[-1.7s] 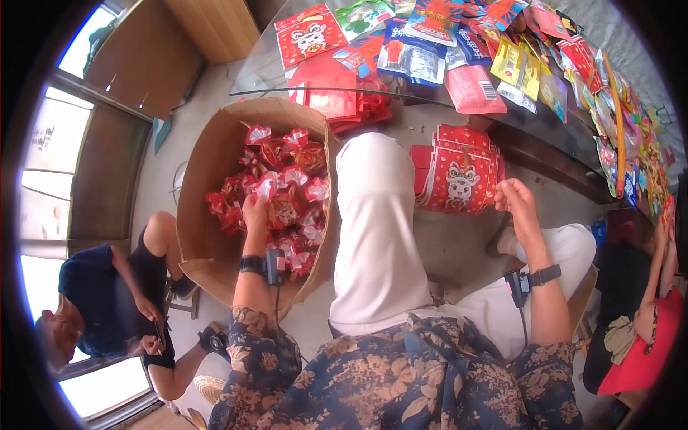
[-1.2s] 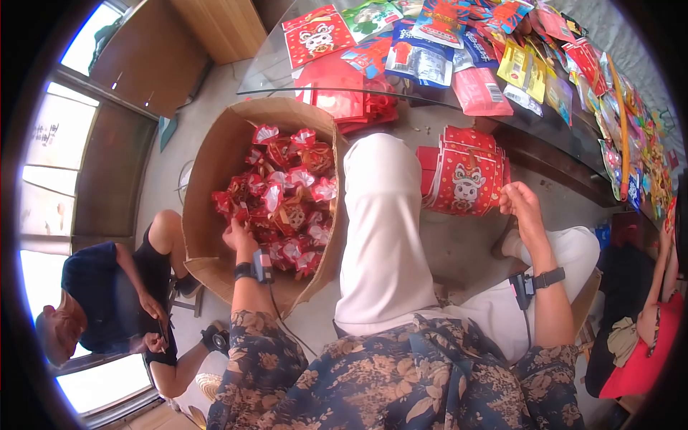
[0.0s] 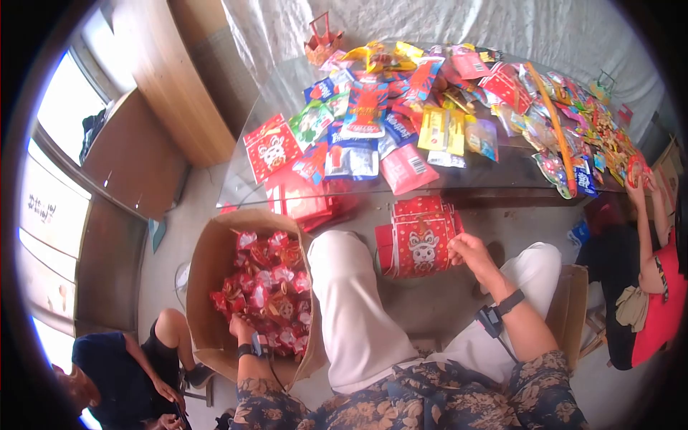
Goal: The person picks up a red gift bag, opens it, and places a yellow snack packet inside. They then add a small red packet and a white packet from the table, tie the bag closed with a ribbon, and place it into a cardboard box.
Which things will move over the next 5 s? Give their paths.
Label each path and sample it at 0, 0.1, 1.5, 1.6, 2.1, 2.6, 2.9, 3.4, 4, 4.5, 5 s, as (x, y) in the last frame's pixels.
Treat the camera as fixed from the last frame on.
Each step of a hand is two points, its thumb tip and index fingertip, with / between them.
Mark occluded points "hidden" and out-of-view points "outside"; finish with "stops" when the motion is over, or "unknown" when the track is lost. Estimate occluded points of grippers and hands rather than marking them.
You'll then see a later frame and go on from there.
left hand: (233, 309)/(239, 311) (229, 305)/(237, 306) (476, 270)/(469, 275) (469, 269)/(465, 273) (461, 264)/(459, 262) (457, 269)/(456, 265) (460, 269)/(458, 266) (461, 274)/(451, 270) (460, 275)/(449, 272) (470, 275)/(463, 271) (445, 266)/(446, 262)
right hand: (452, 241)/(450, 248) (453, 242)/(451, 248) (425, 289)/(419, 282) (426, 287)/(421, 278) (397, 286)/(395, 282) (402, 292)/(399, 286) (413, 290)/(409, 285) (410, 293)/(406, 286) (416, 293)/(411, 281) (424, 295)/(418, 282) (433, 289)/(428, 274)

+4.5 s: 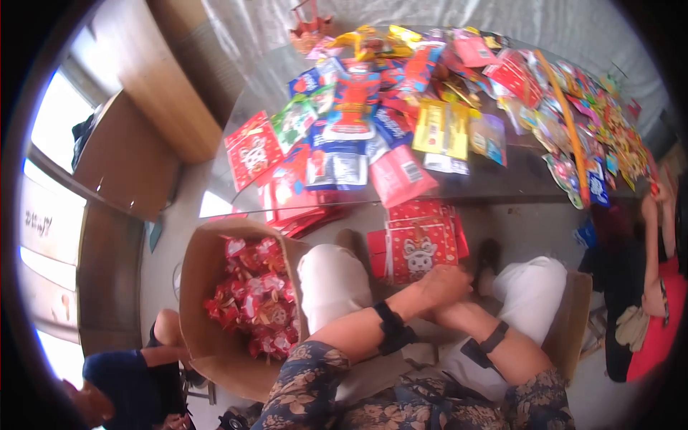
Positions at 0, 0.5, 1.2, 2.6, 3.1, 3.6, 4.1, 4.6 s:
red gift bag with rabbit print: (420, 249) (420, 249) (420, 249) (425, 252) (430, 246) (450, 289) (451, 275) (466, 279)
left hand: (468, 290)/(462, 285) (441, 281)/(443, 276) (383, 232)/(384, 226) (424, 233)/(425, 219) (426, 251)/(430, 241) (445, 277)/(446, 278) (437, 268)/(441, 271) (440, 280)/(442, 270)
right hand: (418, 310)/(413, 295) (427, 306)/(423, 290) (447, 317)/(450, 306) (442, 300)/(442, 296) (444, 266)/(438, 264) (470, 258)/(474, 238) (472, 268)/(466, 265) (474, 271)/(468, 272)

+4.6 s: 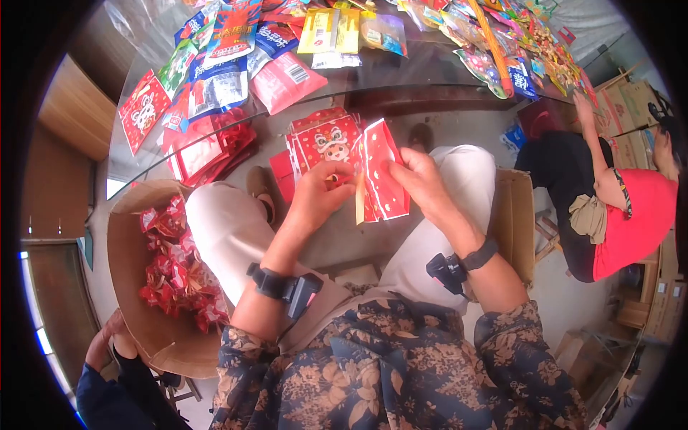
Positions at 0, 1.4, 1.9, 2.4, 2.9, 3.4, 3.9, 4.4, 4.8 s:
red gift bag with rabbit print: (381, 175) (377, 188) (372, 190) (380, 198) (376, 199) (381, 196) (366, 216) (331, 180) (310, 169)
left hand: (351, 182)/(351, 171) (345, 181)/(347, 167) (350, 198)/(347, 185) (380, 201)/(349, 173) (340, 197)/(333, 193) (354, 194)/(346, 192) (342, 181)/(338, 178) (284, 163)/(281, 159) (285, 159)/(279, 156)
right hand: (386, 163)/(381, 166) (388, 178)/(403, 183) (380, 178)/(387, 182) (381, 186)/(394, 186) (393, 191)/(399, 185) (379, 229)/(377, 225) (356, 210)/(359, 208) (383, 165)/(373, 156) (365, 122)/(360, 102)

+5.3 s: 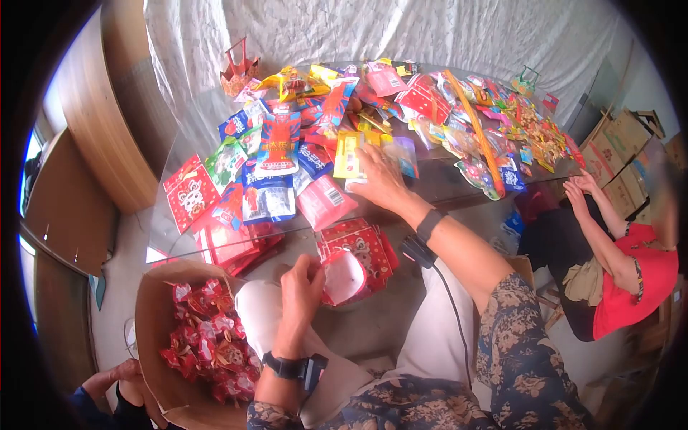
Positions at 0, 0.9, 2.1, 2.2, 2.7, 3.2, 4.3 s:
red gift bag with rabbit print: (343, 277) (346, 274) (344, 289) (342, 291) (342, 286) (332, 293) (348, 285)
yellow snack packet: (358, 155) (366, 178) (352, 239) (347, 246) (355, 270) (359, 282) (395, 272)
left hand: (320, 270)/(316, 266) (325, 264)/(322, 258) (333, 264)/(339, 261) (333, 260)/(336, 259) (340, 271)/(345, 270) (326, 264)/(340, 257) (332, 273)/(328, 264)
right hand: (352, 185)/(358, 150) (392, 168)/(384, 164) (371, 246)/(366, 232) (366, 253)/(361, 238) (370, 261)/(360, 251) (377, 260)/(370, 266) (409, 256)/(401, 252)

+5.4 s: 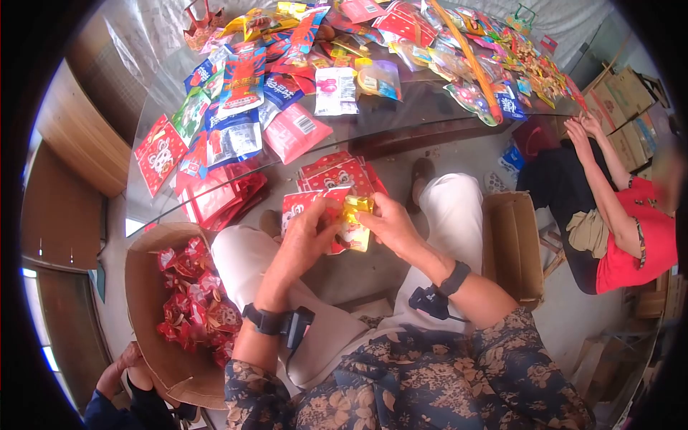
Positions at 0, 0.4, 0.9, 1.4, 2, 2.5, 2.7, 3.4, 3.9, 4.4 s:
red gift bag with rabbit print: (318, 218) (334, 219) (341, 214) (336, 207) (336, 211) (329, 211) (327, 209) (338, 202) (346, 199) (349, 202)
yellow snack packet: (355, 221) (350, 220) (343, 217) (334, 213) (335, 217) (332, 211) (331, 210) hidden hidden hidden
left hand: (337, 229)/(337, 210) (335, 225)/(338, 208) (325, 223)/(329, 208) (308, 216)/(319, 211) (321, 210)/(319, 202) (306, 203)/(303, 195) (314, 207)/(311, 199) (315, 191)/(315, 190) (323, 191)/(322, 189) (327, 193)/(328, 188)
right hand: (357, 215)/(359, 208) (357, 215)/(356, 212) (365, 226)/(362, 221) (365, 216)/(362, 210) (364, 220)/(358, 216) (358, 217)/(355, 211) (356, 214)/(353, 209) (394, 181)/(388, 167) (385, 188)/(378, 169) (381, 196)/(364, 173)

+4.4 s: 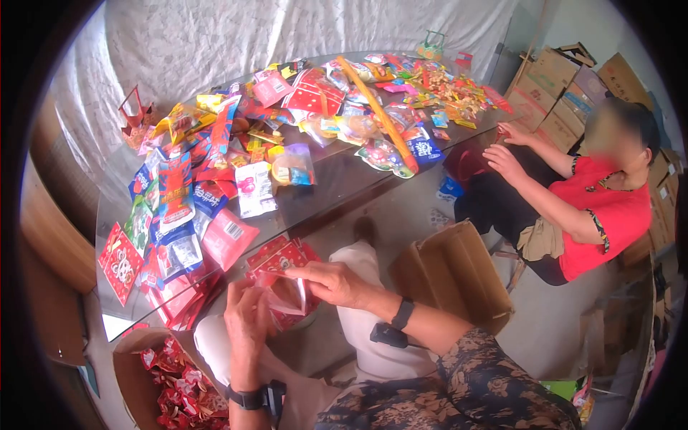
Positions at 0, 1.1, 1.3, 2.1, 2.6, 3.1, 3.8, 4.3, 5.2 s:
red gift bag with rabbit print: (283, 298) (279, 291) (268, 290) (267, 301) (271, 296) (266, 302) (272, 302) (275, 294) (268, 295)
yellow snack packet: hidden (280, 291) (278, 292) (264, 296) (270, 293) (266, 298) (269, 296) (271, 288) (266, 291)
small blue and white candy packet: (300, 176) (300, 176) (300, 176) (300, 176) (300, 176) (300, 176) (300, 176) (297, 176) (307, 196)
left hand: (262, 295)/(262, 290) (276, 309)/(276, 302) (269, 305)/(269, 299) (264, 315)/(261, 310) (271, 314)/(270, 308) (267, 318)/(262, 315) (267, 313)/(263, 311) (272, 311)/(271, 303) (266, 315)/(266, 307)
right hand: (311, 284)/(289, 270) (311, 279)/(296, 259) (311, 277)/(299, 258) (308, 277)/(297, 261) (283, 279)/(275, 255) (302, 255)/(298, 243) (340, 246)/(332, 239) (297, 191)/(291, 167) (304, 197)/(301, 191)

